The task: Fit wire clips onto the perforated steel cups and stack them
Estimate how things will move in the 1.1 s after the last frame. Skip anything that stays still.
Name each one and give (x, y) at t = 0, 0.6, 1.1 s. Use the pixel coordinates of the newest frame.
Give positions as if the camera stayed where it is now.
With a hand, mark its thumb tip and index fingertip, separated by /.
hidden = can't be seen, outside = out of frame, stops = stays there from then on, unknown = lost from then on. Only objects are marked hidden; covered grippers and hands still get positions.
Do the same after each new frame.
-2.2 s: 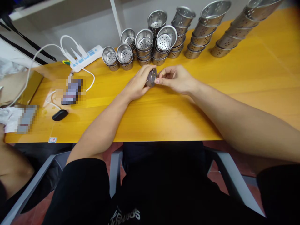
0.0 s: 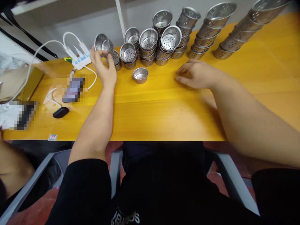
small perforated steel cup: (103, 45) (156, 67) (155, 70)
left hand: (103, 60)/(105, 56) (158, 79)/(155, 50) (158, 83)/(160, 61)
right hand: (176, 79)/(175, 75) (157, 83)/(150, 69) (151, 88)/(148, 78)

